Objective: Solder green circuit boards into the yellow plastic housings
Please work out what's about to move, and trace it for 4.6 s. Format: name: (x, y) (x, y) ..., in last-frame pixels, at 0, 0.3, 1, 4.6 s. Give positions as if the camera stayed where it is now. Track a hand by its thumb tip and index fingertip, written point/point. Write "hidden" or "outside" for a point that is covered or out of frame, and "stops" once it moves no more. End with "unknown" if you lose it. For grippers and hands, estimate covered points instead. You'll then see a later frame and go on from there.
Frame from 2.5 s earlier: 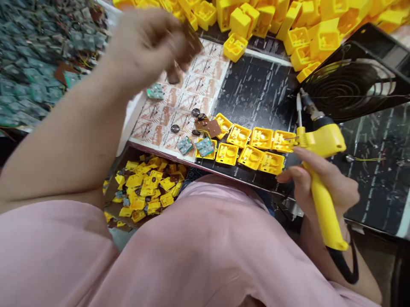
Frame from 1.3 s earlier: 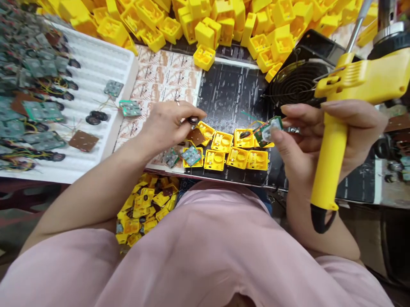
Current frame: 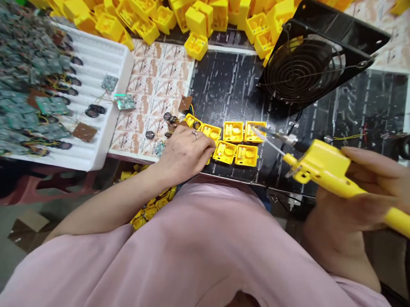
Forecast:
yellow soldering gun: (330, 171) (295, 176) hidden (328, 145)
left hand: (210, 145)/(210, 150) (213, 143)/(211, 147) (214, 141)/(210, 146) (213, 124)/(209, 132)
right hand: (334, 192)/(338, 146) (284, 178)/(299, 160) unknown

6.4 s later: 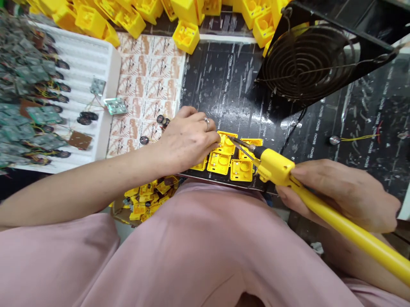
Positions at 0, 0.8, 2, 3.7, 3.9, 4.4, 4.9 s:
yellow soldering gun: (285, 173) (287, 167) hidden (239, 134) (221, 114) (239, 121) (247, 123)
brown-backed circuit board with wires: hidden hidden hidden outside (197, 130) (211, 139) (207, 146)
left hand: (216, 138)/(209, 145) (214, 131)/(213, 136) (216, 130)/(212, 136) (30, 7)/(79, 18) (187, 132)/(201, 119) (179, 131)/(191, 123) (184, 143)/(196, 124)
right hand: (275, 187)/(280, 179) (273, 178)/(300, 153) unknown

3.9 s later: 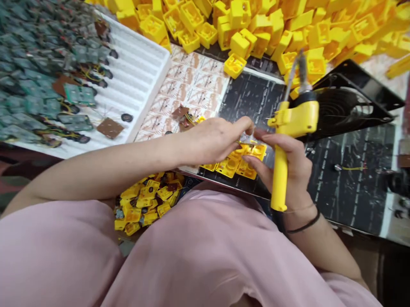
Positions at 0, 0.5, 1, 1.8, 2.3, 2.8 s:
yellow soldering gun: (288, 132) (297, 140) (330, 143) (299, 159) (380, 184) (323, 186)
brown-backed circuit board with wires: (247, 141) (265, 151) (281, 155) (267, 151) hidden hidden
left hand: (233, 140)/(246, 132) (239, 138)/(243, 134) (241, 150)/(248, 135) (266, 127)/(269, 135) (239, 144)/(237, 147) (247, 147)/(237, 151)
right hand: (246, 157)/(260, 142) (254, 154)/(271, 146) (272, 157)/(296, 153) (260, 167)/(266, 165) (398, 206)/(404, 173) (306, 194)/(338, 183)

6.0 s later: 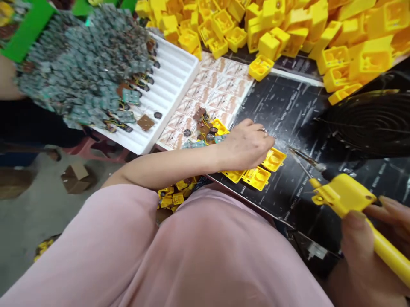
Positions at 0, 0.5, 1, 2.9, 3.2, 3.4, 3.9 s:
yellow soldering gun: hidden hidden (344, 160) (298, 223) (322, 232) (325, 232) (319, 234)
yellow plastic housing: (274, 159) (270, 127) stops
left hand: (263, 146)/(259, 147) (219, 104)/(227, 108) (191, 112)/(197, 111) (250, 161)/(240, 164) (249, 161)/(239, 163) (249, 161)/(240, 164) (249, 163)/(243, 168)

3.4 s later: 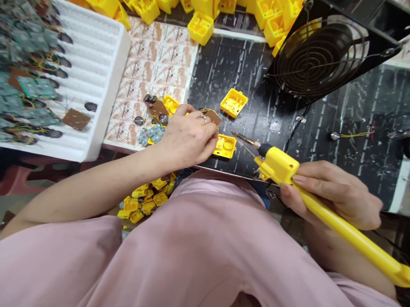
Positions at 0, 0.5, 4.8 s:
left hand: (214, 134)/(208, 141) (214, 135)/(211, 144) (221, 71)/(229, 63)

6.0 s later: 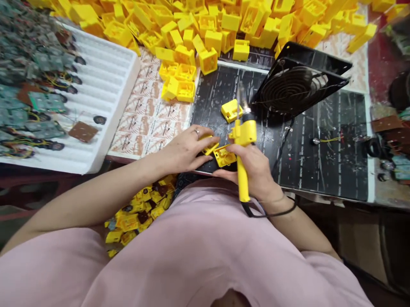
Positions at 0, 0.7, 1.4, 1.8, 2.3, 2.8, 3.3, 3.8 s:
yellow soldering gun: (243, 143) (255, 143) (245, 98) (241, 92) (259, 95) (250, 113) (253, 117) (259, 116)
yellow plastic housing: (231, 111) (231, 111) (230, 112) (231, 115) (241, 136) (245, 134) (241, 136) (240, 137)
yellow plastic housing: (210, 147) (200, 145) (215, 153) stops
yellow plastic housing: (224, 156) (233, 157) stops
yellow plastic housing: (186, 91) (186, 91) (190, 91) (203, 111) (211, 127) (217, 128) (220, 137) (220, 137)
yellow plastic housing: hidden hidden hidden hidden (170, 101) (170, 101) (179, 115) (189, 145)
yellow plastic housing: hidden hidden hidden (178, 79) (178, 79) (178, 79) (178, 79) (188, 87)
left hand: (208, 152)/(215, 138) (189, 151)/(211, 134) (192, 98)/(191, 85) (203, 115)/(197, 107) (209, 131)/(214, 116) (212, 123)/(204, 126) (188, 123)/(182, 113) (184, 84)/(188, 78)
right hand: (217, 169)/(224, 153) (229, 169)/(236, 152) (234, 127)/(226, 116) (228, 123)/(223, 108) (235, 128)/(237, 115) (239, 141)/(233, 124) (237, 140)/(236, 126) (241, 138)/(239, 126)

